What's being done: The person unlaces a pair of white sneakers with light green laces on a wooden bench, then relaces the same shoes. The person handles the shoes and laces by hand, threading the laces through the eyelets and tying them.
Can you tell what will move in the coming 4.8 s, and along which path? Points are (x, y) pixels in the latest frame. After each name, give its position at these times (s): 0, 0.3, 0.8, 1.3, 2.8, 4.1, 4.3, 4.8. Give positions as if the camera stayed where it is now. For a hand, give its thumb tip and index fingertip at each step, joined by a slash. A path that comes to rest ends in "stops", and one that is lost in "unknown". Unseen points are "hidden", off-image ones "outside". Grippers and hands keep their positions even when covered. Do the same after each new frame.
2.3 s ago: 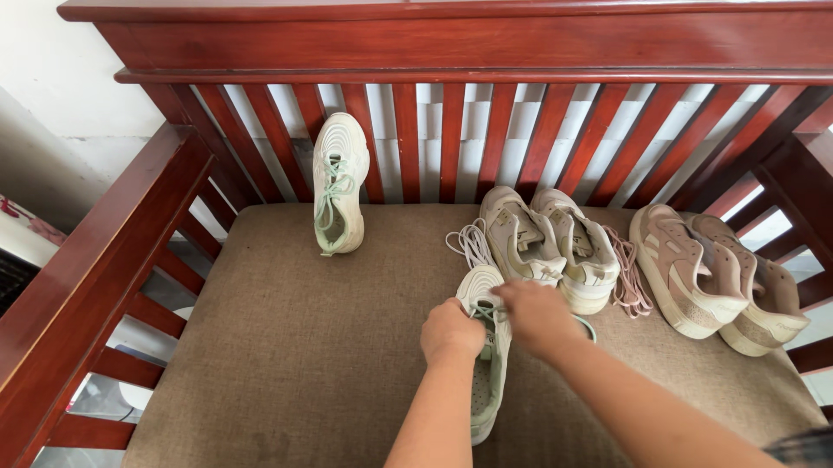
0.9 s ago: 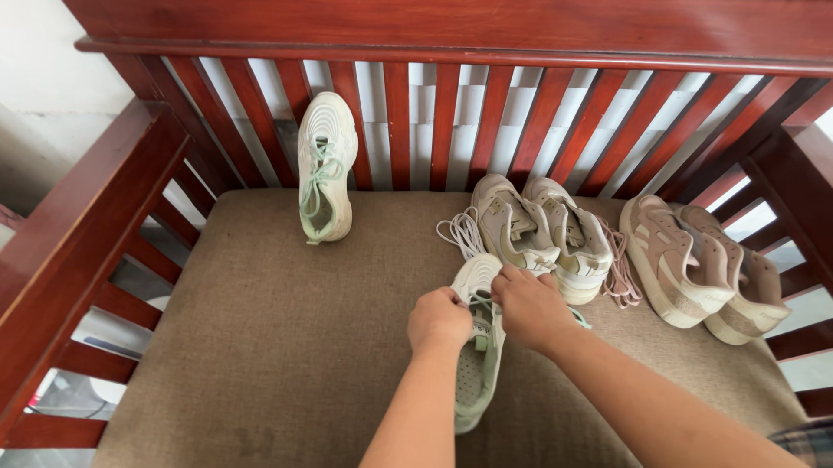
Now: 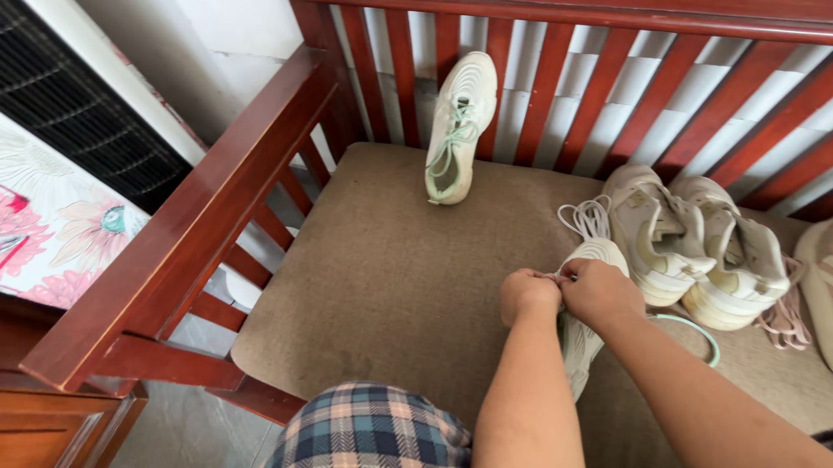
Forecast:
white sneaker with green lining: (582, 331) (587, 316) (583, 309) (592, 323) (600, 349) (572, 322) (592, 331) (564, 310)
light green shoelace: (677, 325) (567, 278) (638, 330) (675, 322) (575, 291) (573, 273) (513, 267) (563, 265)
left hand: (552, 280)/(547, 284) (548, 279)/(552, 281) (538, 277)/(536, 271) (588, 289)/(589, 283) (545, 267)/(536, 226) (548, 271)/(554, 254) (590, 291)/(596, 276) (547, 251)/(539, 249)
right hand: (556, 278)/(563, 276) (566, 279)/(571, 281) (647, 265)/(635, 263) (586, 301)/(588, 283) (618, 320)/(591, 292) (608, 294)/(594, 283) (610, 292)/(598, 282) (608, 297)/(595, 294)

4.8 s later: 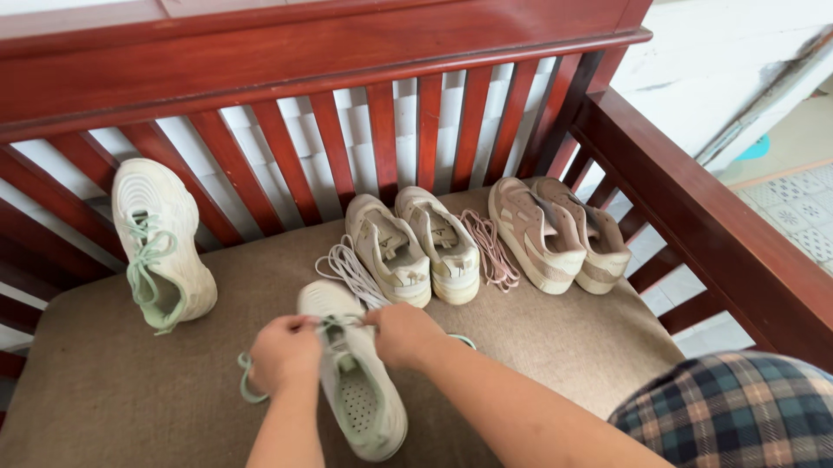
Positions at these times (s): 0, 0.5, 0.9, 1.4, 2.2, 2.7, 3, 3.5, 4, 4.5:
white sneaker with green lining: (354, 368) (362, 359) (370, 380) (388, 375) (381, 391) stops
light green shoelace: (336, 325) (344, 325) (349, 333) (323, 364) (370, 340) (440, 328) (456, 320) (388, 330) (456, 326) (460, 319)
left hand: (314, 322)/(308, 323) (346, 302)/(346, 303) (337, 321)/(344, 321) (249, 335)/(264, 337) (357, 366)/(315, 343) (359, 356)/(334, 345) (362, 349)/(324, 349) (358, 347)/(329, 346) (360, 346)/(334, 345) (359, 353)/(332, 353)
right hand: (378, 336)/(371, 337) (369, 351)/(380, 326) (369, 341)/(374, 345) (399, 327)/(405, 335) (393, 329)/(399, 325) (497, 307)/(499, 304) (393, 338)/(380, 318) (391, 329)/(392, 322) (506, 306)/(505, 307) (386, 333)/(383, 317)

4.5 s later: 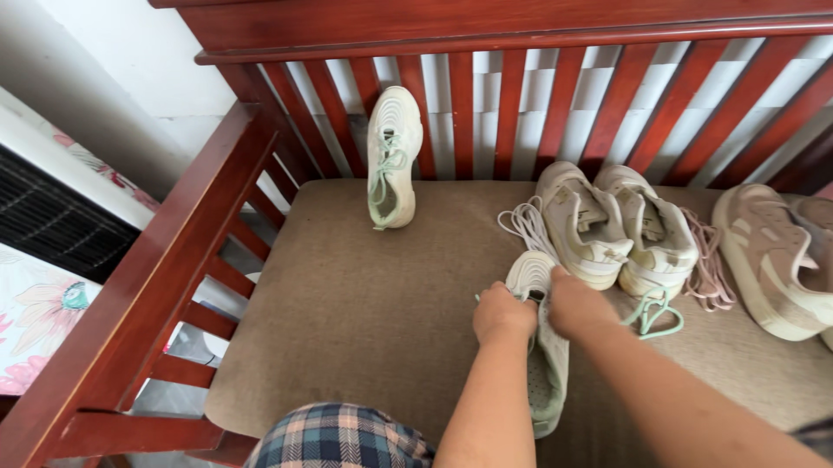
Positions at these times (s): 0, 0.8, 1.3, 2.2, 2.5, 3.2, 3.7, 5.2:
white sneaker with green lining: (544, 342) (516, 336) (552, 318) (564, 328) (564, 330) (556, 321) (554, 331) (554, 336)
light green shoelace: (648, 316) (645, 318) (675, 326) (683, 326) (683, 326) (691, 324) (676, 328) (675, 329)
left hand: (531, 304)/(503, 294) (549, 294)/(543, 283) (548, 302)/(543, 283) (541, 289)/(527, 273) (527, 285)/(516, 274) (528, 283)/(501, 262) (522, 284)/(520, 287) (542, 290)/(531, 284)
right hand: (558, 298)/(557, 282) (605, 326)/(592, 297) (569, 304)/(573, 298) (555, 293)/(568, 282) (563, 286)/(557, 283) (560, 283)/(562, 278) (537, 289)/(536, 282) (562, 302)/(548, 282)

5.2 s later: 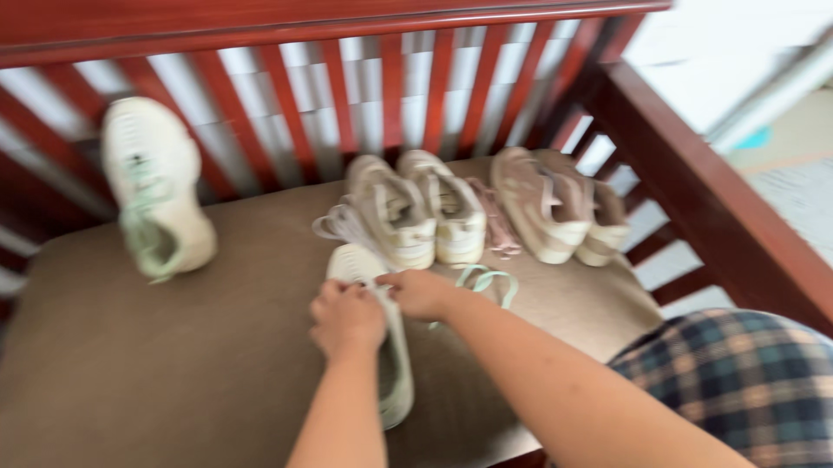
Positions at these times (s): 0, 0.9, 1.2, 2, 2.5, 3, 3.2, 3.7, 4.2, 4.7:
light green shoelace: (484, 283) (485, 296) (485, 299) (467, 294) (410, 325) (324, 304) (350, 291) (425, 304) (419, 213) (416, 303)
left hand: (368, 292)/(359, 289) (379, 283)/(360, 284) (372, 285)/(359, 294) (400, 180)/(413, 178) (309, 191)/(314, 197) (260, 239)/(265, 252) (238, 282)/(233, 288) (341, 253)/(338, 258) (365, 221)/(361, 229) (348, 197)/(347, 202)
right hand: (390, 296)/(374, 281) (390, 301)/(391, 285) (381, 293)/(384, 289) (388, 154)/(382, 161) (363, 175)/(364, 173) (326, 185)/(317, 194) (389, 147)/(376, 163) (354, 242)/(339, 241) (472, 182)/(471, 190) (352, 188)/(360, 195)

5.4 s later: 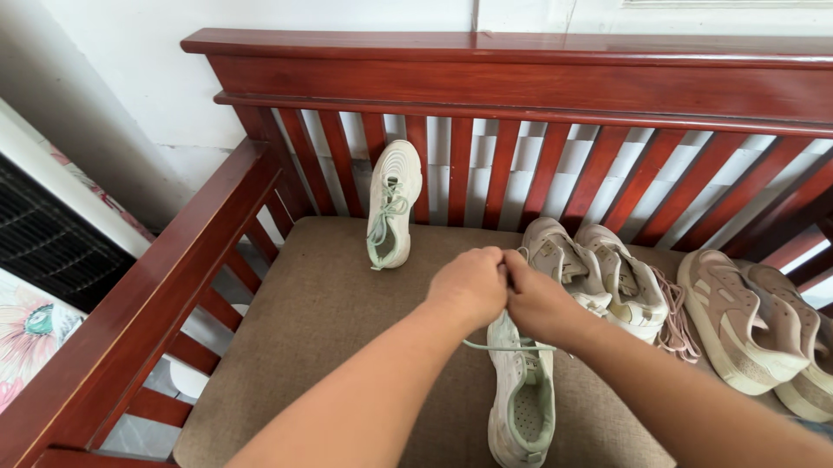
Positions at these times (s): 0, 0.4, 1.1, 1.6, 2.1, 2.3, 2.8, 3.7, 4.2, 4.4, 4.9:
light green shoelace: (501, 347) (558, 272) (604, 272) (625, 379) (626, 369) (630, 354) (639, 342) (646, 343) (623, 341) (611, 312) (579, 292)
left hand: (503, 267)/(500, 266) (512, 272)/(510, 279) (527, 266)/(524, 275) (573, 249)/(572, 246) (574, 227)/(570, 236) (584, 236)/(572, 243) (623, 233)/(624, 243) (642, 249)/(632, 248) (624, 244)/(627, 254) (616, 241)/(615, 253) (538, 267)/(525, 271)
right hand: (503, 279)/(497, 265) (623, 280)/(622, 266) (668, 282)/(657, 280) (582, 259)/(571, 253) (605, 281)/(589, 267) (625, 247)/(620, 220) (638, 240)/(633, 232) (644, 237)/(643, 238) (638, 221)/(627, 217) (661, 210)/(657, 207) (627, 234)/(625, 230)

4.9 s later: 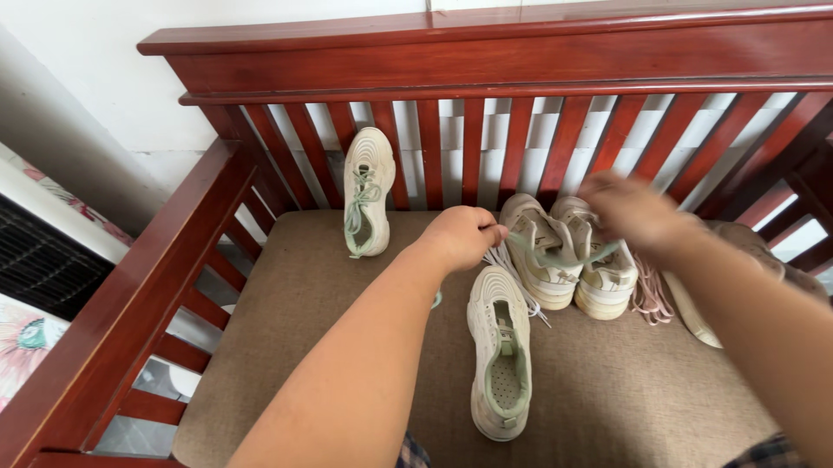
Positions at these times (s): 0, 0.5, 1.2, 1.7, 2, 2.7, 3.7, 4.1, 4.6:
light green shoelace: (547, 255) (537, 252) (524, 248) (542, 205) (507, 207) (435, 245) (470, 253) (515, 236) (527, 244)
left hand: (506, 233)/(495, 239) (516, 212)/(514, 212) (504, 232)/(499, 237) (528, 205)/(523, 209) (488, 199)/(486, 199) (436, 196)/(433, 191) (460, 184)/(468, 192) (502, 194)/(507, 204) (513, 194)/(516, 206)
right hand: (589, 195)/(588, 192) (512, 229)/(508, 199) (547, 249)/(551, 197) (560, 209)/(552, 204) (539, 230)/(527, 212) (452, 195)/(435, 168) (485, 176)/(481, 185) (503, 173)/(502, 169) (513, 185)/(500, 189)

